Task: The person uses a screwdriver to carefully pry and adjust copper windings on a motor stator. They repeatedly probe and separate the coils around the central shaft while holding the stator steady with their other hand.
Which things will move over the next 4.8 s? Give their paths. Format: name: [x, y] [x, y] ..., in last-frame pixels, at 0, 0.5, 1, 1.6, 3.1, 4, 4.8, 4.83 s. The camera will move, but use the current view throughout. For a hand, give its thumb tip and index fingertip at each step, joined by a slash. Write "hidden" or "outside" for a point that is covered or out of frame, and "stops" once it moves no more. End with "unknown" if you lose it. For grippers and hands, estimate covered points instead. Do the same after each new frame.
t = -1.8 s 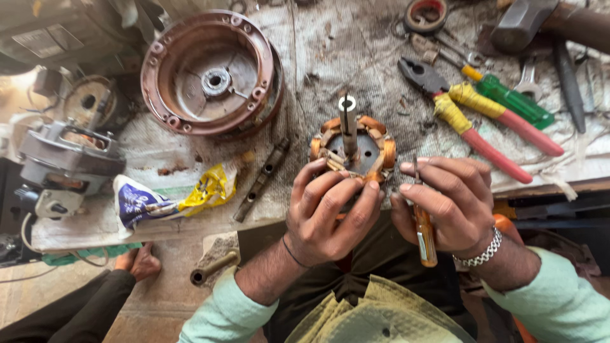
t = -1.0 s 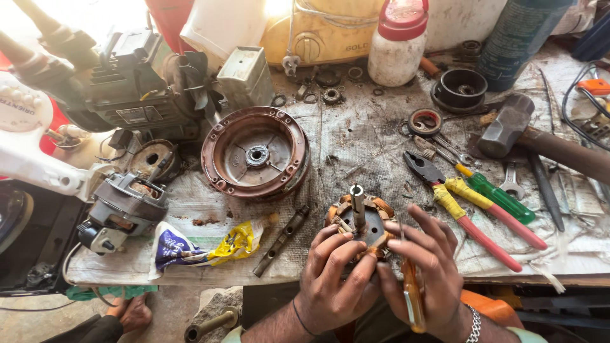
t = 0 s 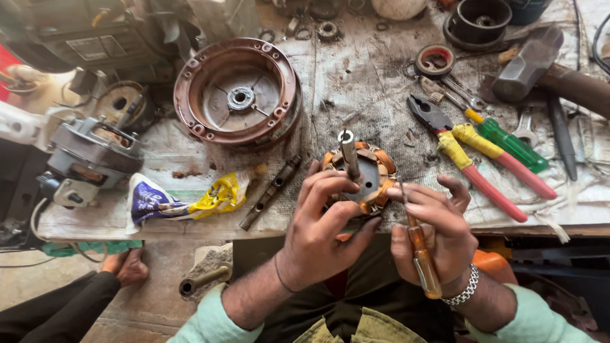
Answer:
amber-handled screwdriver: [417, 243] [415, 237] [408, 242] [404, 248] [421, 244] [428, 243] stops
left hand: [373, 222]/[363, 207] [353, 219]/[347, 212] [354, 223]/[339, 204] [355, 222]/[344, 193] [365, 221]/[339, 147] [360, 220]/[344, 153] [353, 229]/[376, 209] [353, 228]/[374, 209]
right hand: [398, 220]/[419, 206] [383, 208]/[406, 206] [376, 212]/[399, 221] [380, 215]/[394, 227] [397, 214]/[407, 218] [396, 213]/[415, 215] stops

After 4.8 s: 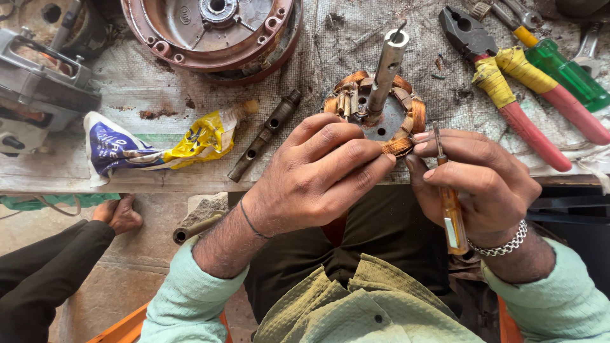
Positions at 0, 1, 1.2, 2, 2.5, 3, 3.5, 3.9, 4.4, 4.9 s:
amber-handled screwdriver: [448, 195] [440, 191] [438, 191] [432, 192] [428, 194] [429, 193] [436, 191] [424, 190] [424, 188] [421, 194]
left hand: [360, 179]/[386, 158] [366, 177]/[386, 160] [364, 176]/[386, 162] [374, 174]/[369, 157] [370, 174]/[388, 159] [371, 175]/[388, 160] [373, 174]/[380, 157] stops
right hand: [406, 161]/[436, 167] [402, 171]/[424, 165] [401, 170]/[423, 163] [406, 169]/[424, 169] [403, 175]/[420, 174] [400, 168]/[417, 168] [403, 161]/[426, 166] [401, 168]/[416, 166] [402, 166]/[414, 163] [402, 170]/[408, 175]

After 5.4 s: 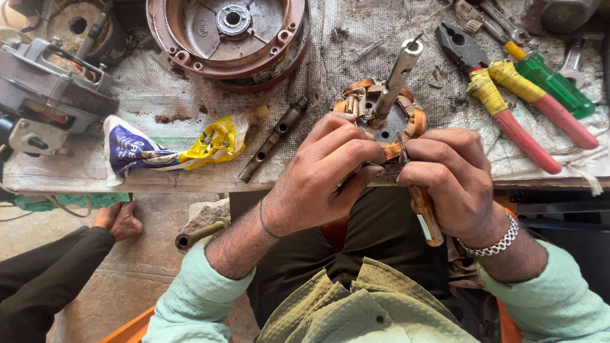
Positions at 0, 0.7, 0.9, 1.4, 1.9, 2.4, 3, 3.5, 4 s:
motor stator with copper windings and shaft: [379, 120] [380, 119] [380, 119] [378, 120] [374, 126] [370, 129] [364, 134] stops
amber-handled screwdriver: [419, 195] [423, 194] [423, 193] [440, 190] [435, 191] [431, 189] [428, 196] [441, 190] [442, 189]
right hand: [396, 174]/[406, 170] [395, 175]/[409, 168] [397, 175]/[410, 169] [404, 156]/[431, 158] [401, 166]/[429, 165] [394, 164]/[425, 163] [388, 173]/[422, 169] [393, 170]/[434, 160] [394, 170]/[429, 153]

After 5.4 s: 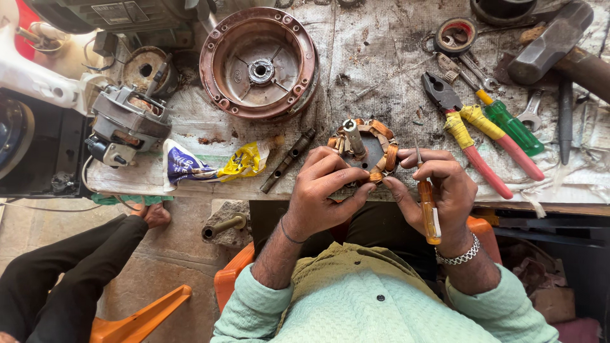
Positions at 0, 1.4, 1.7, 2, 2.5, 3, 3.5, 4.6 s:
amber-handled screwdriver: [426, 197] [423, 208] [418, 208] [417, 207] [413, 220] [413, 222] [413, 227] [409, 213]
left hand: [370, 188]/[366, 176] [377, 194]/[382, 186] [368, 199]/[380, 188] [377, 193]/[378, 187] [373, 196]/[376, 189] [373, 200]/[378, 188] [375, 204]/[374, 193] [371, 204]/[381, 176]
right hand: [387, 182]/[418, 170] [397, 179]/[419, 184] [394, 180]/[416, 185] [392, 180]/[413, 185] [387, 191]/[406, 199] [385, 195]/[404, 203] [388, 202]/[401, 206] [383, 189]/[404, 194]

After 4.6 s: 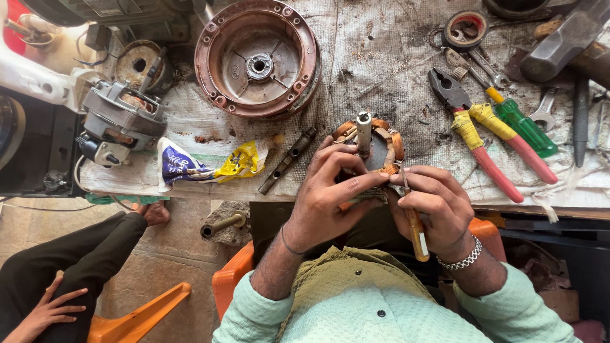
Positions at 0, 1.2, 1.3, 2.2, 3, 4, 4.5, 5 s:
left hand: [373, 205]/[384, 177] [362, 195]/[378, 186] [365, 196]/[378, 185] [364, 197]/[372, 184] [367, 199]/[372, 185] stops

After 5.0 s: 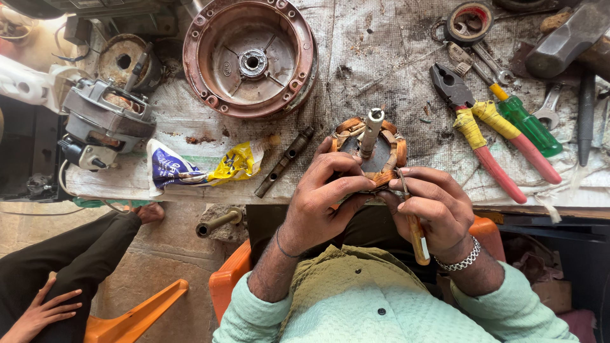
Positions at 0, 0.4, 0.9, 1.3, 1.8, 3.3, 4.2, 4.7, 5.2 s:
amber-handled screwdriver: [413, 220] [412, 219] [415, 219] [412, 222] [411, 226] [414, 220] [419, 219] [417, 221] [429, 216]
right hand: [382, 194]/[408, 201] [382, 194]/[408, 202] [384, 190]/[410, 198] [387, 196]/[407, 203] [387, 201]/[402, 205] [390, 189]/[406, 198] [396, 188]/[413, 195] [397, 189]/[410, 199] [397, 187]/[422, 192]

